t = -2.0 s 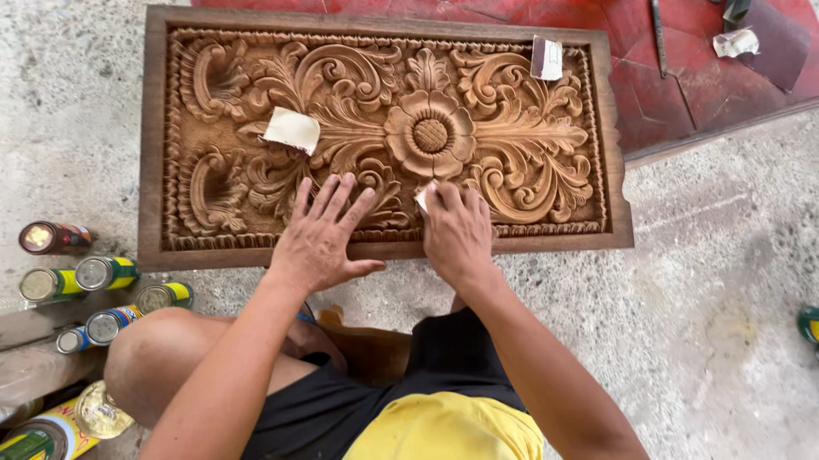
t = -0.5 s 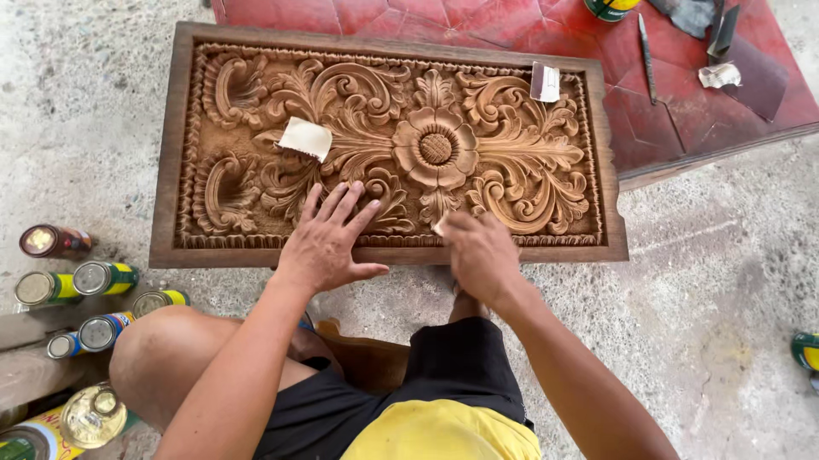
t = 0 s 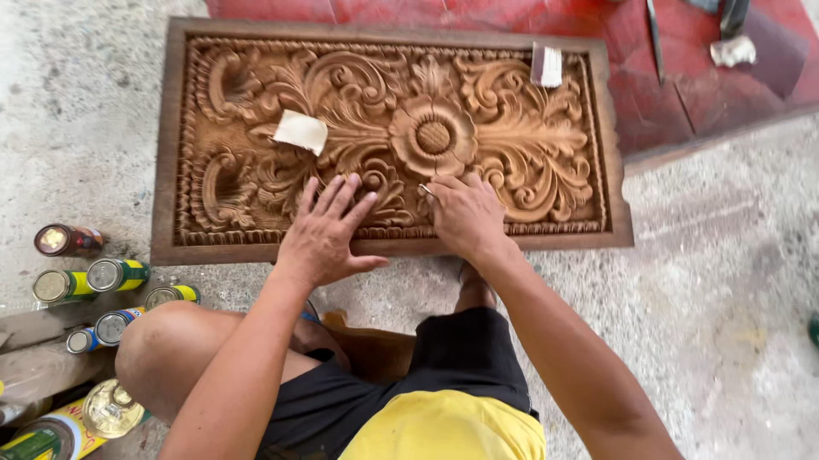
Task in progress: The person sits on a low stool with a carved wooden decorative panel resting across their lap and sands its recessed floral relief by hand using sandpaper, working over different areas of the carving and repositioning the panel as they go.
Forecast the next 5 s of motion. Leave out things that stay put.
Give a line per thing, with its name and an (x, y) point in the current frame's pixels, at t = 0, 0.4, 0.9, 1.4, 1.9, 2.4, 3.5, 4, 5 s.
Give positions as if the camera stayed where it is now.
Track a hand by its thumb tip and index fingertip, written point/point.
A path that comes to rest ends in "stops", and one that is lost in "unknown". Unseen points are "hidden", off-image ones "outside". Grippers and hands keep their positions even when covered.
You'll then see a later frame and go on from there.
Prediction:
folded maroon sandpaper with white backing: (426, 192) (439, 219) (430, 187) (432, 218) (438, 190) (435, 219) (431, 199) (429, 204) (433, 213)
right hand: (437, 200)/(436, 194) (443, 220)/(440, 205) (435, 195)/(439, 197) (444, 215)/(442, 204) (444, 214)/(445, 214) (448, 233)/(443, 212) (440, 215)/(436, 195) (440, 207)/(439, 200) (450, 204)/(452, 212)

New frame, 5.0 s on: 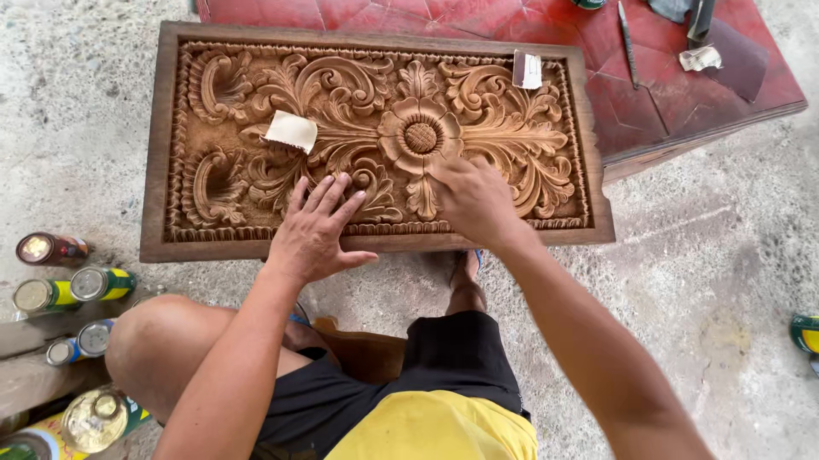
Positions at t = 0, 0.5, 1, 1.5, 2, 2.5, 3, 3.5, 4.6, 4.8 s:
folded maroon sandpaper with white backing: (421, 213) (423, 217) (586, 227) (577, 244) (415, 312) (346, 207) (363, 200) (360, 202) (369, 196) (377, 192)
left hand: (375, 257)/(360, 189) (373, 255)/(356, 185) (395, 284)/(401, 243) (365, 270)/(340, 227) (404, 287)/(404, 277) (361, 212)/(342, 193) (351, 206)/(351, 200) (352, 211)/(355, 205) (352, 205)/(355, 202) (359, 209)/(356, 204)
right hand: (437, 204)/(440, 213) (432, 208)/(429, 202) (582, 201)/(571, 202) (577, 231)/(567, 255) (419, 301)/(406, 296) (410, 156)/(431, 122) stops

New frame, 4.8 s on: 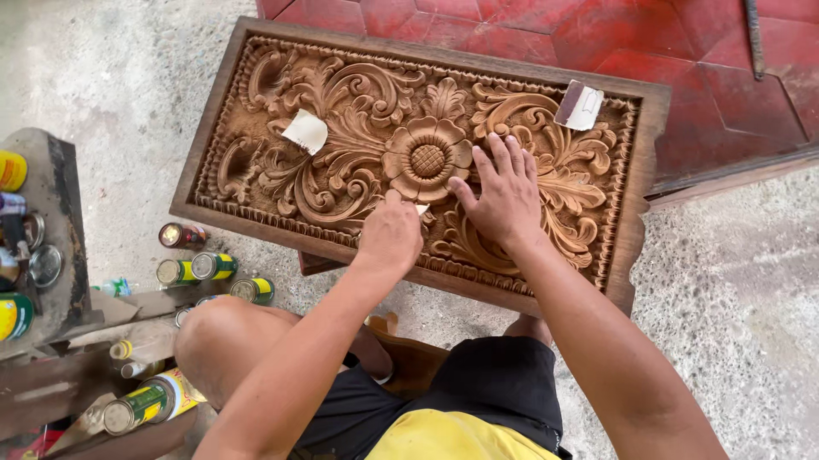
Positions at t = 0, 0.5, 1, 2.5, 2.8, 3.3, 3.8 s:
folded maroon sandpaper with white backing: (420, 210) (412, 214) hidden (415, 209) (415, 208) (414, 205) (407, 234)
left hand: (400, 227)/(398, 222) (397, 220)/(398, 217) (388, 218)/(392, 202) (401, 220)/(410, 215) (387, 220)/(392, 220) (416, 215)/(414, 209) (390, 241)/(405, 224)

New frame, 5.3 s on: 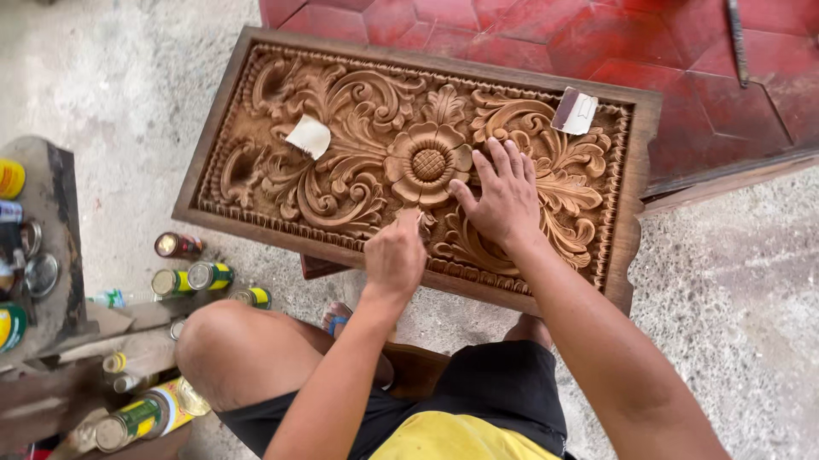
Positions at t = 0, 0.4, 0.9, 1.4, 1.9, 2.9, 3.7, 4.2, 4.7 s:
folded maroon sandpaper with white backing: (421, 220) (419, 222) (410, 238) (410, 262) (410, 290) (479, 205) (455, 212) (451, 222) (453, 222)
left hand: (412, 225)/(417, 209) (408, 227)/(414, 218) (401, 240)/(404, 232) (394, 235)/(402, 225) (410, 273)/(410, 256) (361, 185)/(342, 159) (357, 198)/(335, 173) stops
right hand: (445, 180)/(473, 141) (447, 178)/(474, 138) (445, 174)/(473, 134) (447, 177)/(475, 141) (419, 308)/(415, 280) (477, 226)/(481, 209) (470, 214)/(473, 207) (458, 230)/(456, 226) (460, 224)/(460, 215)

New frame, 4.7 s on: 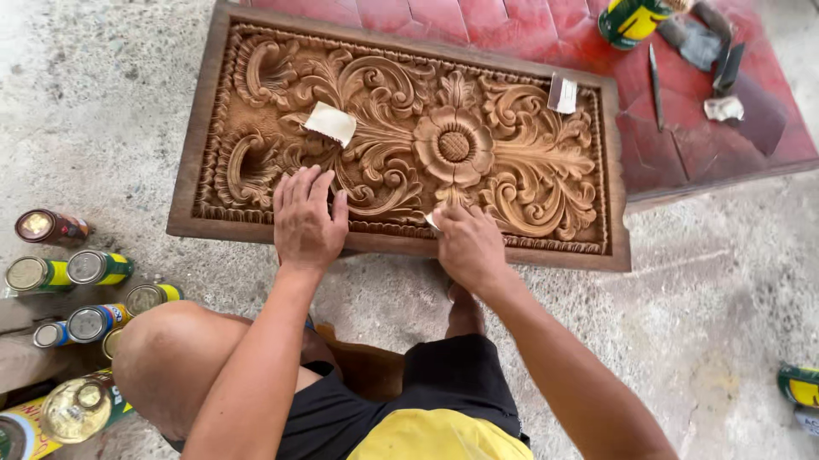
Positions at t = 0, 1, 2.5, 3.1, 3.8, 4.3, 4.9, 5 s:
folded maroon sandpaper with white backing: (433, 220) hidden (437, 227) (440, 227) (451, 205) (435, 219) (439, 222) (437, 234)
right hand: (441, 222)/(439, 214) (442, 212)/(442, 198) (454, 230)/(445, 221) (462, 228)/(447, 220) (440, 207)/(441, 214) (457, 225)/(447, 221) (445, 241)/(458, 222) (444, 220)/(450, 207)

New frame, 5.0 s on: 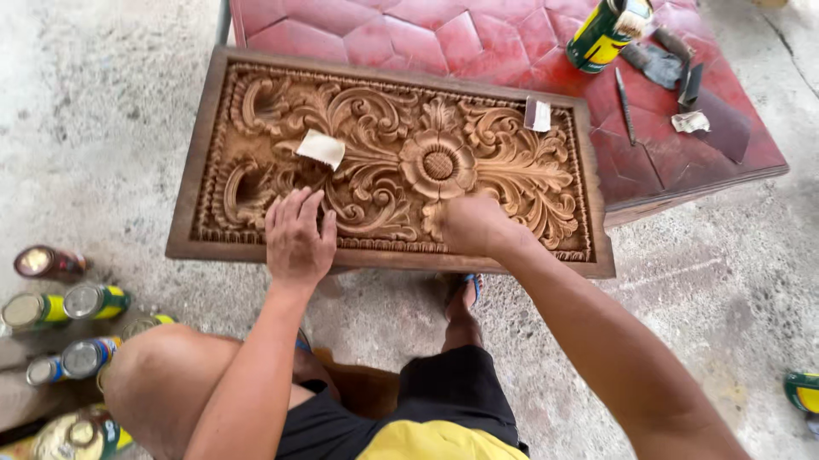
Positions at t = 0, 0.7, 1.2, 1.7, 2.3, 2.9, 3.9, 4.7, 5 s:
folded maroon sandpaper with white backing: (427, 251) (416, 342) (329, 338) (365, 229) (360, 237) (381, 229) (368, 210) (391, 224) (383, 226)
left hand: (335, 205)/(320, 181) (412, 342)/(405, 323) (340, 328)/(341, 311) (368, 244)/(368, 229) (346, 242)/(346, 242) (376, 232)/(377, 228) (375, 215)/(362, 218) (375, 234)/(371, 231) (371, 229)/(371, 229)
right hand: (432, 237)/(437, 224) (424, 314)/(399, 325) (590, 251)/(566, 268) (535, 252)/(544, 235) (417, 210)/(440, 179) (418, 207)/(441, 175) stops

